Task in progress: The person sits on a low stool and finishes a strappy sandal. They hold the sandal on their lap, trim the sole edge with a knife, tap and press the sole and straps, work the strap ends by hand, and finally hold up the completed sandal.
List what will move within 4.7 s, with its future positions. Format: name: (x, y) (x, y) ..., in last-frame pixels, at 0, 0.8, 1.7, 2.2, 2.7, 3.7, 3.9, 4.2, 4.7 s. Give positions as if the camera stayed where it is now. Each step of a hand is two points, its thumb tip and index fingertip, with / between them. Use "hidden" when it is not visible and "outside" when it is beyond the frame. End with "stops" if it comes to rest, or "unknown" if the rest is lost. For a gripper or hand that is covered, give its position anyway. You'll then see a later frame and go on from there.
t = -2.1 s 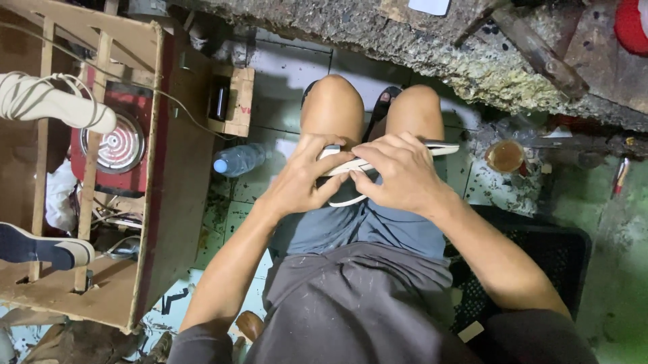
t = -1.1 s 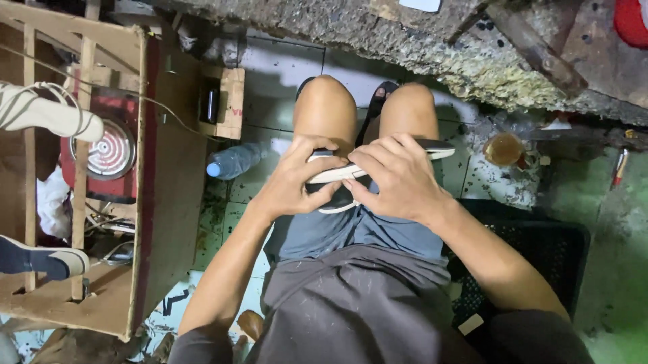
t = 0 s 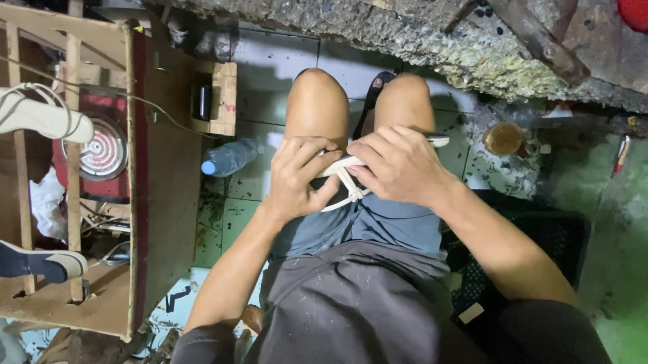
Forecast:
left hand: (340, 172)/(342, 156) (336, 173)/(344, 154) (344, 166)/(333, 157) (369, 171)/(364, 147) (373, 158)/(367, 150) (371, 158)/(370, 154) (374, 160)/(374, 152) (403, 165)/(402, 145) (406, 151)/(409, 142)
right hand: (348, 170)/(349, 150) (343, 169)/(344, 151) (354, 172)/(353, 134) (379, 161)/(370, 147) (377, 157)/(368, 142) (388, 155)/(388, 139) (388, 160)/(395, 139) (413, 155)/(409, 137) (408, 149)/(407, 144)

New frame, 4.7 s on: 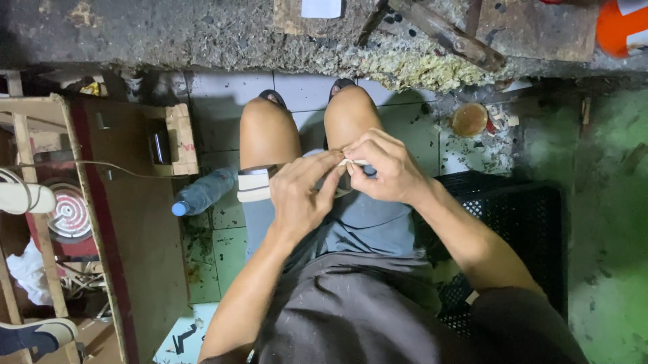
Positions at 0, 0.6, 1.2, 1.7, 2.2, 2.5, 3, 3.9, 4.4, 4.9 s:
cream strappy sandal with black sole: (314, 174) (310, 177) (315, 173) (325, 172) (364, 228) (331, 246) (298, 259) (251, 270) (250, 260) (289, 225)
left hand: (344, 167)/(345, 158) (360, 183)/(345, 160) (348, 167)/(350, 159) (359, 175)/(350, 152) (362, 225)/(352, 214) (324, 243)/(312, 230) (293, 252)/(281, 238) (250, 270)/(227, 254) (238, 258)/(218, 242) (247, 227)/(226, 213)
right hand: (348, 163)/(345, 159) (361, 165)/(348, 158) (354, 163)/(349, 159) (360, 168)/(363, 154) (363, 231)/(359, 212) (318, 256)/(310, 239) (270, 268)/(271, 258) (228, 278)/(230, 263) (223, 260)/(228, 251) (234, 235)/(236, 220)

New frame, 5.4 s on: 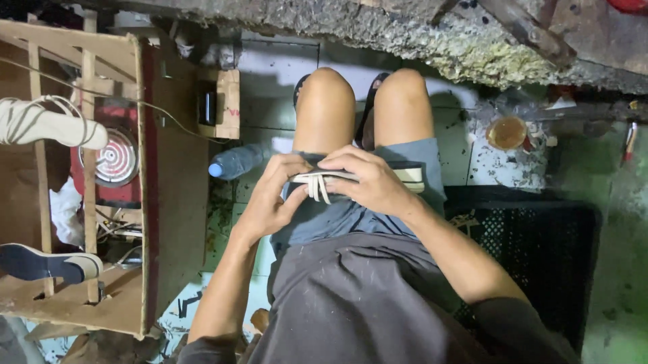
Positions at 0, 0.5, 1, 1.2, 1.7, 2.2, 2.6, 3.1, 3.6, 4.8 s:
cream strappy sandal with black sole: (354, 179) (353, 182) (358, 178) (358, 177) (356, 177) (356, 178) (356, 178) (361, 170) (364, 169) (362, 160)
left hand: (309, 187)/(310, 171) (321, 190)/(310, 174) (319, 181)/(321, 170) (319, 181)/(320, 170) (310, 188)/(310, 169) (306, 183)/(310, 177) (305, 183)/(309, 179) (337, 185)/(318, 161) (336, 179)/(338, 153) (363, 169)/(347, 149)
right hand: (325, 183)/(320, 164) (326, 187)/(316, 171) (328, 173)/(320, 169) (327, 172)/(326, 169) (316, 182)/(314, 169) (315, 177)/(312, 173) (331, 176)/(320, 171) (330, 172)/(335, 159) (347, 179)/(363, 154) (385, 173)/(384, 149)

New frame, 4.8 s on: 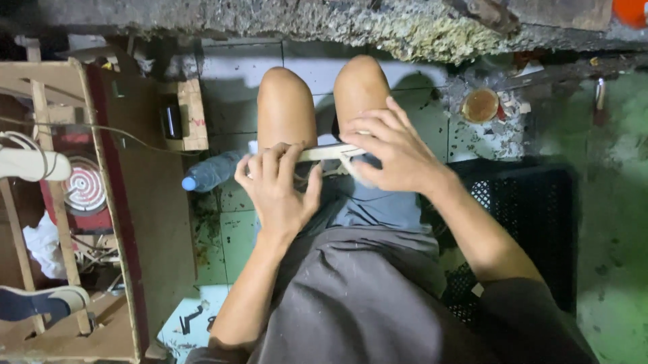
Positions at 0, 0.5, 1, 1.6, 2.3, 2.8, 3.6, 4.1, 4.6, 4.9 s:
cream strappy sandal with black sole: (322, 155) (327, 157) (325, 157) (323, 156) (334, 152) (340, 157) (339, 159) (344, 153) (345, 160) (341, 184)
metal cobbler's tool with wooden handle: (482, 10) (482, 10) (482, 10) (482, 10) (482, 10) (482, 10) (433, 131) (395, 184) (388, 180) (416, 178)
left hand: (323, 164)/(303, 147) (334, 162)/(316, 146) (330, 172)/(320, 149) (325, 163)/(316, 143) (332, 159)/(317, 145) (333, 175)/(318, 163) (310, 96)/(312, 102) (319, 94)/(325, 97) (319, 101)/(320, 99) (331, 123)/(323, 109)
right hand: (350, 164)/(344, 140) (346, 159)/(340, 143) (340, 157)/(343, 144) (357, 162)/(347, 146) (368, 129)/(366, 122) (402, 93)/(373, 122) (384, 101)/(395, 69) (356, 167)/(357, 159) (355, 178)/(361, 175) (362, 163)/(362, 151)

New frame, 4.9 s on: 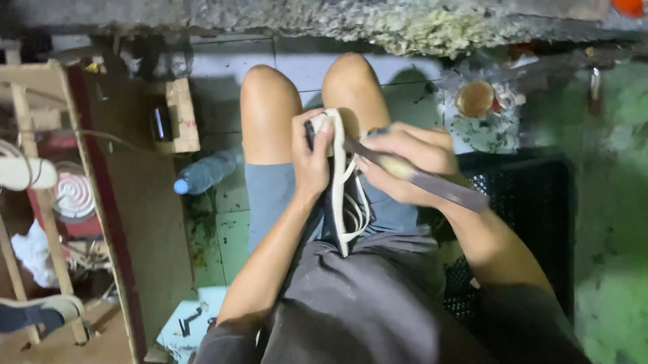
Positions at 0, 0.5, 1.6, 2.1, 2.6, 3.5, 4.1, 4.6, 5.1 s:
cream strappy sandal with black sole: (337, 182) (334, 183) (340, 182) (319, 126) (335, 124) (342, 124) (337, 152) (338, 160) (338, 159)
metal cobbler's tool with wooden handle: (413, 174) (383, 204) (380, 79) (419, 114) (403, 88) (391, 54) (422, 210) (406, 203) (398, 158)
left hand: (324, 120)/(316, 106) (325, 116)/(331, 117) (326, 120)/(331, 125) (292, 68)/(314, 78) (318, 82)/(338, 93) (315, 97)/(332, 84) (333, 144)/(318, 129) (331, 160)/(320, 138) (335, 165)/(325, 142)
right hand: (358, 160)/(358, 149) (349, 189)/(347, 183) (341, 111)/(356, 108) (373, 105)/(376, 97) (353, 101)/(358, 94) (345, 97)/(358, 97) (374, 189)/(375, 178) (364, 189)/(368, 184) (358, 171)/(362, 168)

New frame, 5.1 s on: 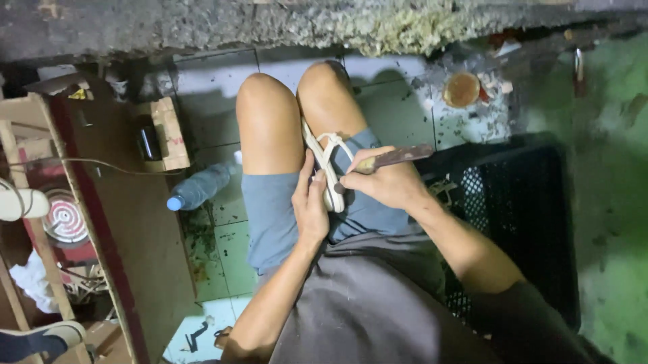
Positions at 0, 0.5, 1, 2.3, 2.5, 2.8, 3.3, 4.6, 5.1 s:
cream strappy sandal with black sole: (324, 167) (316, 159) (313, 172) (301, 161) (300, 158) (301, 155) (293, 162) (309, 160) (309, 158)
metal cobbler's tool with wooden handle: (383, 162) (377, 118) outside stops
left hand: (321, 174)/(310, 151) (312, 184)/(304, 157) (272, 188)/(293, 167) (276, 182)/(272, 159) (271, 179)/(269, 161) (273, 175)/(270, 163) (226, 147)/(256, 152) (296, 182)/(293, 147) (327, 173)/(330, 144)
right hand: (342, 178)/(346, 174) (332, 150)/(338, 142) (355, 81)/(312, 49) (278, 179)/(270, 165) (278, 174)/(269, 162) (284, 172)/(271, 162) (284, 180)/(280, 152) (343, 155)/(324, 134) (349, 152)/(341, 138)

